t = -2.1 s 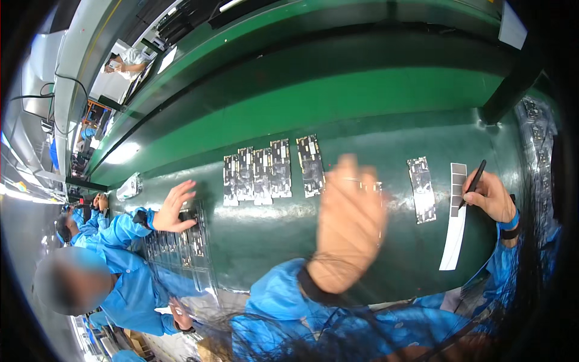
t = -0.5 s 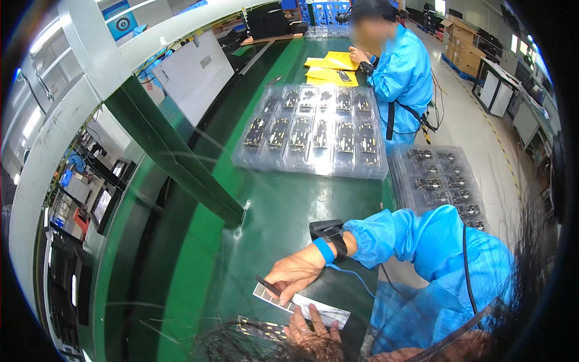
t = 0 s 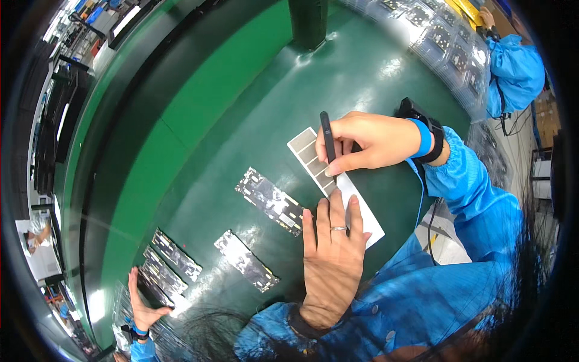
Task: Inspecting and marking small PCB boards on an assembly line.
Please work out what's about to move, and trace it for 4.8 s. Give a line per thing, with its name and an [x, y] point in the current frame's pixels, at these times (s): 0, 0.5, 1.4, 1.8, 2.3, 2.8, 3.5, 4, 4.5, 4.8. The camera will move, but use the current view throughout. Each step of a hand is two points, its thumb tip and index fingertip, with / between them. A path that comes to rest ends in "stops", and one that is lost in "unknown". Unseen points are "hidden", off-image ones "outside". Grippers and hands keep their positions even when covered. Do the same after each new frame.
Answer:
black tweezers: [329, 148] [329, 151] [345, 101] [291, 124] [291, 124] [234, 193] [217, 198] [218, 199] [218, 197] [257, 179]
left hand: [365, 236]/[352, 199] [367, 239]/[352, 205] [264, 293]/[221, 248] [288, 308]/[261, 271] [320, 260]/[282, 231] [315, 266]/[270, 241] [318, 262]/[253, 245] unknown
right hand: [331, 175]/[326, 162] [331, 177]/[328, 165] [338, 118]/[333, 110] [287, 144]/[284, 135] [279, 149]/[279, 141] [232, 223]/[234, 211] [221, 225]/[221, 213] [221, 229]/[223, 217] [221, 222]/[224, 210] [216, 253]/[209, 232]

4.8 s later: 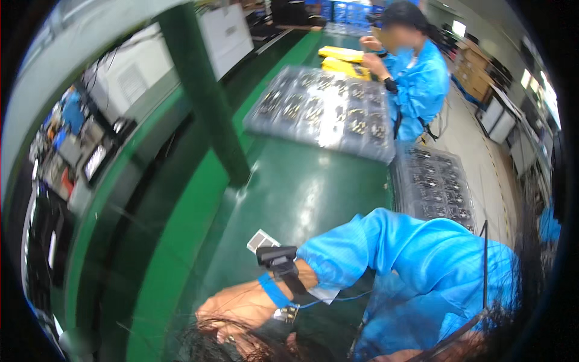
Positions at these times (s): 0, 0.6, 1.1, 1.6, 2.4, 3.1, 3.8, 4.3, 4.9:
black tweezers: [238, 279] [287, 237] [296, 235] [279, 237] [235, 258] [213, 305] stops
left hand: [296, 301]/[253, 291] [337, 276]/[310, 250] [357, 286]/[328, 266] [361, 289]/[331, 268] [367, 289]/[325, 275] [307, 327]/[259, 328] [308, 327]/[262, 329] [309, 327]/[262, 330] [304, 327]/[257, 331]
right hand: [224, 337]/[214, 325] [285, 252]/[280, 246] [298, 249]/[293, 243] [282, 252]/[282, 249] [236, 278]/[237, 275] [217, 322]/[219, 317] stops

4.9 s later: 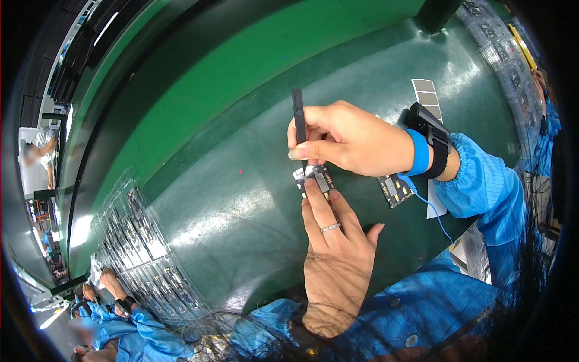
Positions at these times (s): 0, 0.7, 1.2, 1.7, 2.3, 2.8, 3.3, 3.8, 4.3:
black tweezers: [300, 129] [366, 94] [444, 108] [436, 100] [404, 116] [320, 147] [320, 149] [321, 158] [311, 151]
small black circuit board: [322, 197] [332, 195] [354, 204] [354, 204] [354, 204] [332, 206] [334, 204] [331, 215] [320, 219]
left hand: [377, 227]/[330, 195] [363, 216]/[323, 185] [442, 196]/[431, 152] [441, 193]/[430, 153] [410, 240]/[388, 193] [380, 248]/[344, 211] [382, 247]/[346, 213] [383, 249]/[346, 215] [375, 244]/[339, 209]
right hand: [296, 156]/[296, 149] [361, 133]/[349, 117] [437, 120]/[431, 114] [431, 114]/[424, 108] [370, 137]/[362, 134] [315, 175]/[313, 170] [317, 176]/[316, 170] [317, 181]/[320, 177] [306, 179]/[310, 174]

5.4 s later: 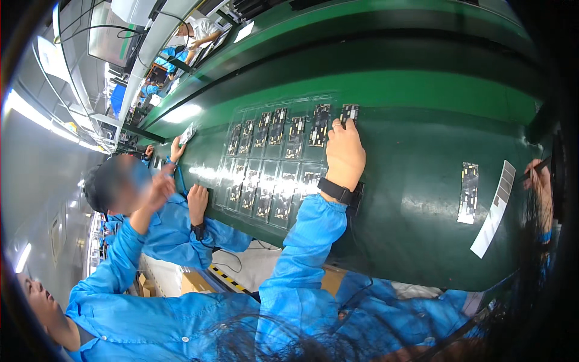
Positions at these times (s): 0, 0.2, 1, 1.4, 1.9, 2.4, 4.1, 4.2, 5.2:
black tweezers: [536, 169] [530, 177] [516, 184] [508, 189] [495, 179] [495, 180] [476, 154] stops
small black circuit board: [347, 122] [361, 124] [217, 187] hidden hidden hidden hidden hidden hidden
small black circuit board: [468, 193] [468, 193] [468, 193] [468, 193] [468, 193] [468, 193] [459, 200] stops
white strip of gray stickers: [497, 210] [497, 210] [497, 210] [495, 211] [488, 201] stops
left hand: [350, 140]/[346, 122] [365, 140]/[356, 117] [216, 186]/[213, 182] [200, 195]/[197, 189] [344, 182]/[337, 158] [462, 239]/[475, 215] [452, 246]/[461, 206] [453, 246]/[461, 205] [448, 255]/[461, 206]
right hand: [532, 169]/[530, 166] [524, 178]/[522, 176] [515, 185]/[513, 185] [501, 189]/[498, 186] [489, 189]/[485, 183] [489, 188]/[487, 185] [467, 165]/[465, 165] stops

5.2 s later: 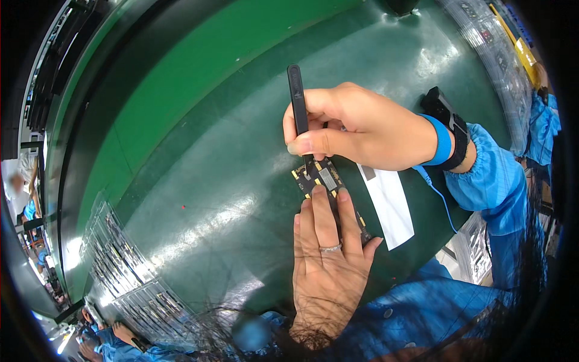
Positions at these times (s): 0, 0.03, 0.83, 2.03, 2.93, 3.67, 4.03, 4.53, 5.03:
black tweezers: [300, 116] [300, 116] [301, 113] [383, 113] [370, 113] [315, 99] [316, 104] stops
left hand: [368, 246]/[340, 195] [368, 246]/[340, 195] [369, 244]/[339, 194] [404, 234]/[385, 183] [400, 230]/[383, 182] [390, 237]/[342, 192] [384, 234]/[338, 187] stops
right hand: [296, 150]/[298, 147] [296, 149]/[298, 146] [296, 147]/[296, 143] [379, 142]/[368, 129] [367, 139]/[361, 132] [310, 132]/[304, 129] [312, 136]/[310, 132] stops

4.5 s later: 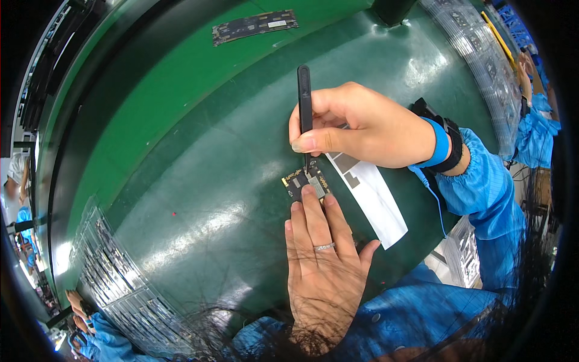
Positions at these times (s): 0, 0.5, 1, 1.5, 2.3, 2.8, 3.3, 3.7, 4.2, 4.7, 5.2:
black tweezers: [305, 116] [303, 117] [339, 113] [358, 131] [316, 149] [314, 146] [314, 150] [316, 149] [224, 41] [214, 32] [327, 28]
small black circuit board: [318, 205] [316, 207] [313, 207] [321, 202] [322, 206] [321, 205] [321, 207] [322, 207] [324, 194] [298, 207] [158, 212]
small black circuit board: [254, 27] [254, 27] [254, 27] [254, 27] [254, 27] [254, 27] [254, 27] [254, 27] [254, 27] [183, 74] [257, 92]
left hand: [371, 241]/[327, 196] [370, 241]/[324, 198] [368, 230]/[314, 191] [391, 240]/[367, 191] [374, 261]/[332, 224] [372, 262]/[331, 227] [362, 259]/[328, 229] [373, 253]/[331, 214] [356, 225]/[330, 192] [295, 225]/[262, 193] [160, 224]/[136, 214]
right hand: [300, 149]/[299, 146] [299, 149]/[298, 146] [332, 159]/[316, 140] [355, 161]/[350, 150] [312, 182]/[307, 176] [309, 179]/[306, 177] [308, 181]/[305, 178] [311, 179]/[308, 172] [226, 57]/[238, 49] [212, 67]/[219, 46] [312, 76]/[308, 56]

